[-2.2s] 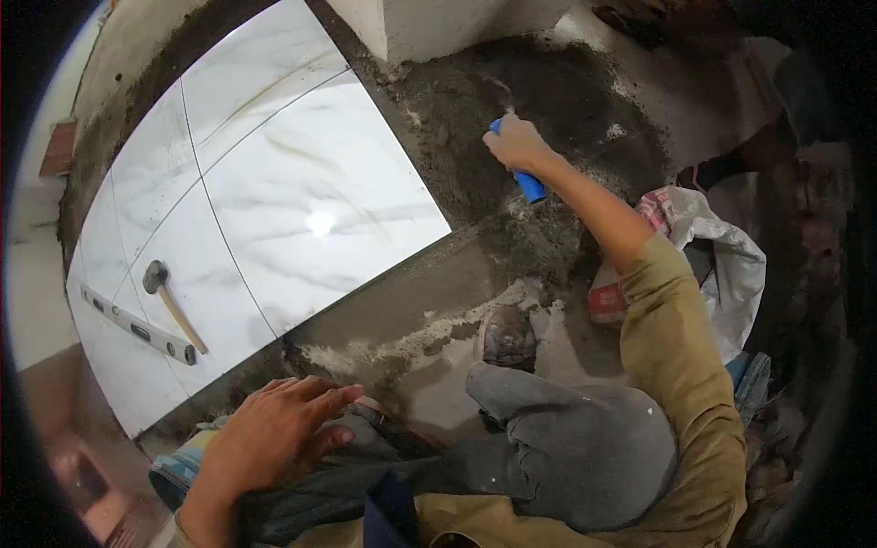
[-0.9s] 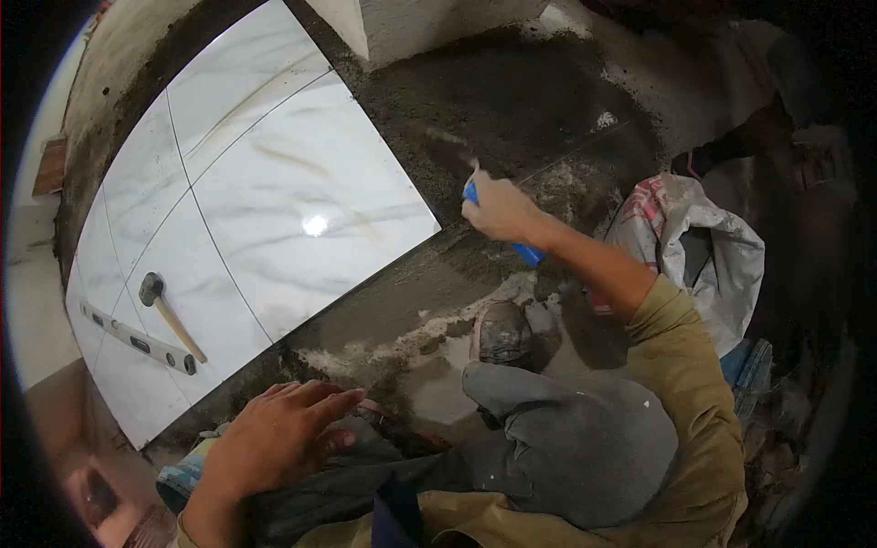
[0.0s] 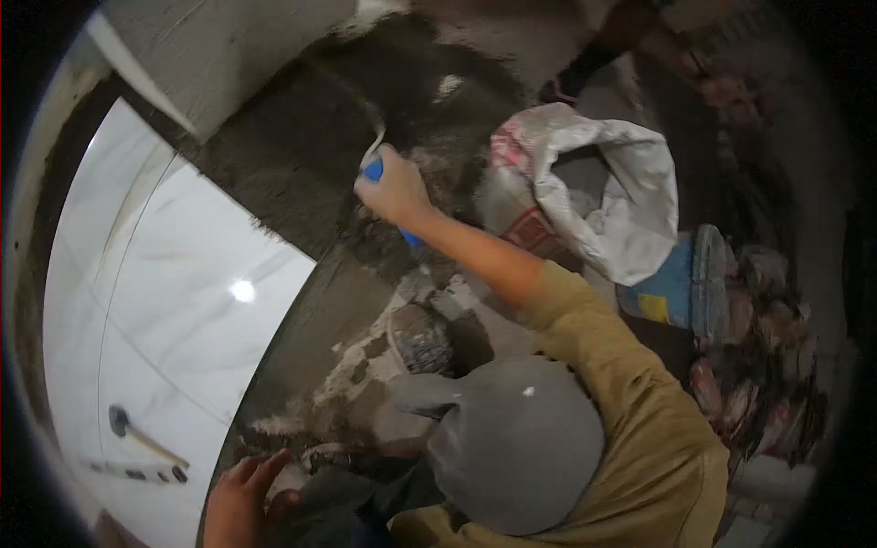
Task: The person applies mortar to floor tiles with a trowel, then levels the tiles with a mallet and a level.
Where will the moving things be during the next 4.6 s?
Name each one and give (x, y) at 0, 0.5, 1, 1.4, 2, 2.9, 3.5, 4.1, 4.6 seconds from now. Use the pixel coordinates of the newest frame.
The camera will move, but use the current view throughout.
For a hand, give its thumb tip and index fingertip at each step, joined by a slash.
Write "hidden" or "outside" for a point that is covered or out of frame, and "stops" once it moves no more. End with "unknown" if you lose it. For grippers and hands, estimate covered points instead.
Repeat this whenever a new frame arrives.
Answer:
blue-handled trowel: (375, 153) (488, 96) (493, 133) (518, 207) (432, 299) (519, 253) (372, 389) (464, 297) (534, 240)
white sack with red print: (586, 192) (586, 192) (603, 210) (609, 219) (618, 232) stops
left hand: (289, 496)/(278, 455) (149, 74)/outside unknown
right hand: (366, 177)/(378, 160) (466, 111)/(481, 107) (488, 130)/(505, 126) (512, 208)/(520, 196) (452, 304)/(461, 289) (511, 249)/(515, 256) (379, 396)/(382, 378) (458, 302)/(458, 281) (518, 246)/(524, 249)

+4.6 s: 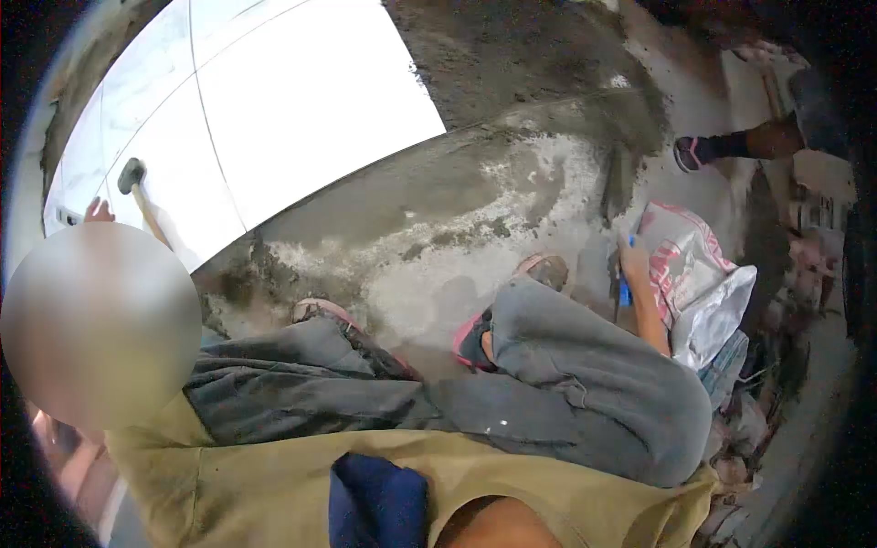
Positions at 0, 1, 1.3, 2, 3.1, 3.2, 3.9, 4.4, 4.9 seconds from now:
blue-handled trowel: (626, 240) (604, 176) (618, 170) (622, 174) (478, 24) (484, 32) (440, 5) (466, 5) (429, 0)
left hand: (104, 202)/(99, 190) (240, 18)/outside (180, 78)/(184, 51) (103, 181)/(101, 155) (287, 234)/(298, 166) (279, 206)/(290, 146) (322, 189)/(329, 146) (311, 193)/(319, 150) (314, 190)/(329, 145)
right hand: (612, 235)/(613, 243) (604, 197)/(613, 200) (621, 183)/(631, 170) (623, 186)/(635, 174) (483, 31)/(493, 32) (488, 39)/(496, 38) outside/(444, 11) (473, 15)/(484, 7) (428, 5)/(444, 3)

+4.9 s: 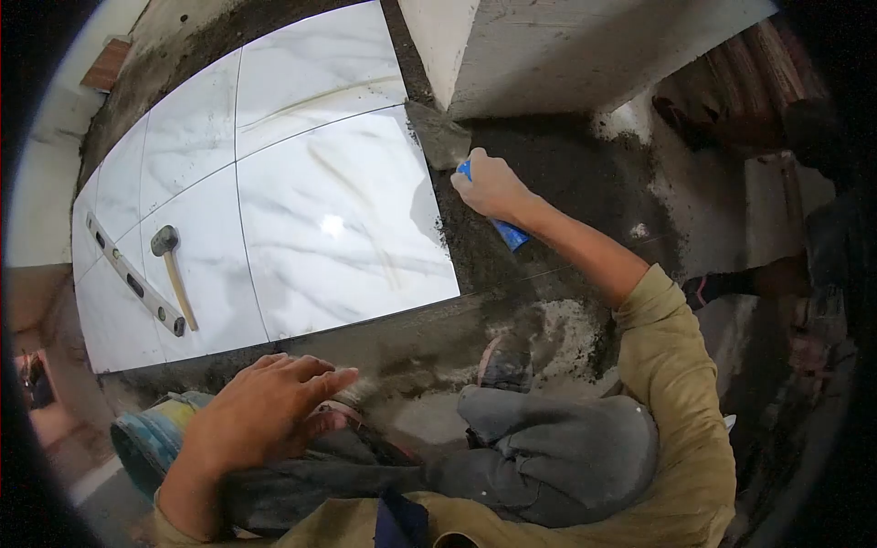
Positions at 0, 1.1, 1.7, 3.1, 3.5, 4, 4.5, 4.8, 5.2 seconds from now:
blue-handled trowel: (462, 169) (435, 161) (421, 172) (556, 167) (612, 159) (547, 261) (588, 309) (545, 297) (527, 258)
left hand: (343, 420)/(354, 373) (351, 426)/(362, 378) (360, 425)/(368, 377) (274, 342)/(287, 292) (83, 269)/(84, 257) (113, 331)/(114, 325) (120, 334)/(120, 328) (119, 327)/(119, 320) (118, 344)/(119, 337)
right hand: (460, 177)/(477, 171) (432, 161)/(447, 170) (419, 165)/(426, 185) (576, 180)/(579, 170) (613, 170)/(622, 169) (551, 273)/(564, 266) (587, 325)/(597, 309) (558, 316)/(566, 299) (546, 274)/(550, 258)

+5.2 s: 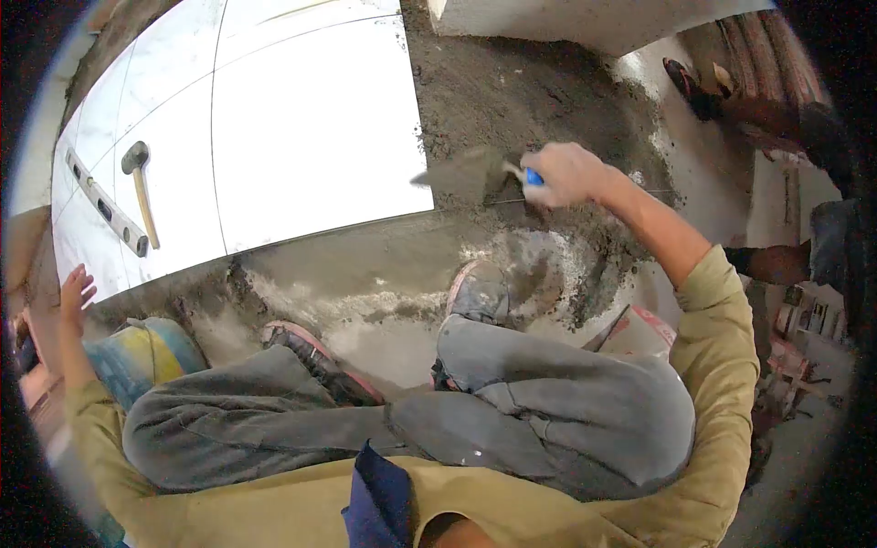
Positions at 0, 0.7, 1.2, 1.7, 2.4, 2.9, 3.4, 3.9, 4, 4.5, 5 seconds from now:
blue-handled trowel: (513, 171) (491, 89) (491, 139) (584, 125) (558, 241) (514, 245) (598, 231) (475, 215) (499, 184) (631, 180) (649, 209)
left hand: (81, 269)/(83, 264) (79, 272)/(81, 264) (80, 262)/(82, 256) (82, 303)/(80, 292) (81, 269)/(81, 260) (80, 260)/(81, 252) (75, 279)/(80, 259) (85, 217)/(86, 208) (84, 215)/(85, 206) (83, 253)/(83, 244) (80, 249)/(81, 242)
right hand: (533, 190)/(538, 175) (493, 89)/(509, 97) (493, 140)/(500, 144) (586, 136)/(593, 135) (563, 236)/(568, 246) (513, 258)/(525, 247) (589, 240)/(602, 240) (479, 233)/(492, 218) (489, 210)/(502, 196) (621, 181)/(633, 185) (637, 211)/(645, 208)

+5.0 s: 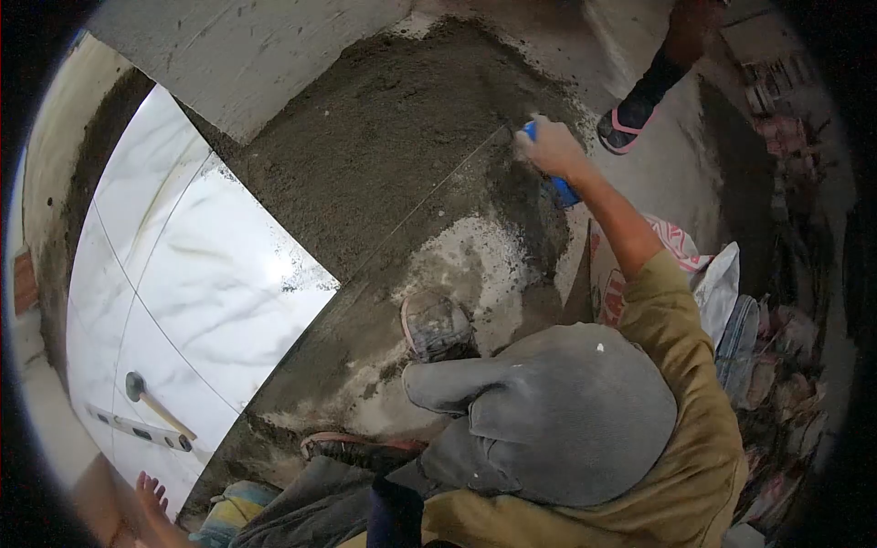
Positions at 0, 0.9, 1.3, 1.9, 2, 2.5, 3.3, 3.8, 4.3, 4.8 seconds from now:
blue-handled trowel: (525, 129) (398, 104) (436, 67) (502, 36) (496, 41) (510, 74) (330, 136) (275, 191) (364, 126) (457, 37)
left hand: (144, 474)/(141, 468) (138, 454)/(135, 446) (149, 466)/(146, 460) (149, 464)/(146, 457) (148, 462)/(145, 456) (154, 475)/(151, 469) (140, 452)/(137, 447) (132, 438)/(131, 432) (145, 463)/(142, 456) (150, 469)/(147, 464)
right hand: (511, 143)/(523, 130) (407, 120)/(413, 109) (431, 88)/(447, 80) (490, 40)/(508, 43) (488, 52)/(501, 55) (498, 87)/(519, 85) (339, 144)/(355, 129) (277, 202)/(298, 202) (373, 139)/(383, 127) (457, 40)/(471, 42)

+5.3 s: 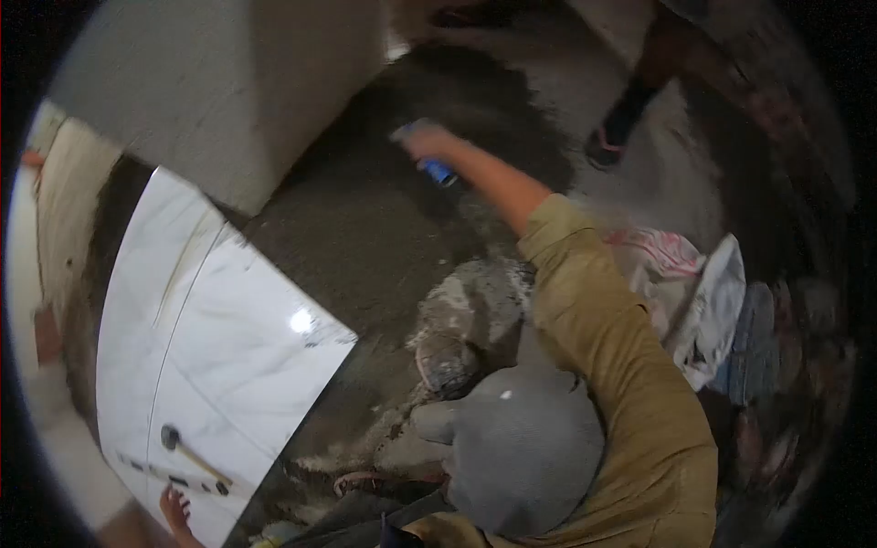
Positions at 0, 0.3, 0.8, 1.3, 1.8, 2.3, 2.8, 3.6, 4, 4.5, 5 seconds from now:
blue-handled trowel: (406, 140) (428, 188) (514, 167) (479, 237) (443, 262) (422, 320) (426, 260) (468, 210) (471, 229) (521, 177) (465, 165)
left hand: (172, 486)/(169, 482) (186, 500)/(180, 493) (181, 502)/(177, 497) (179, 502)/(176, 496) (178, 499)/(174, 492) (178, 498)/(175, 492) (184, 507)/(181, 502) (180, 507)/(178, 502) (176, 495)/(173, 489) (183, 492)/(181, 486) (175, 497)/(174, 490)
right hand: (404, 156)/(394, 144) (437, 194)/(450, 187) (517, 155)/(531, 170) (484, 232)/(494, 236) (440, 280)/(459, 275) (425, 325)/(441, 310) (430, 280)/(446, 266) (463, 228)/(479, 222) (474, 247)/(487, 236) (519, 187)/(533, 183) (474, 176)/(481, 170)

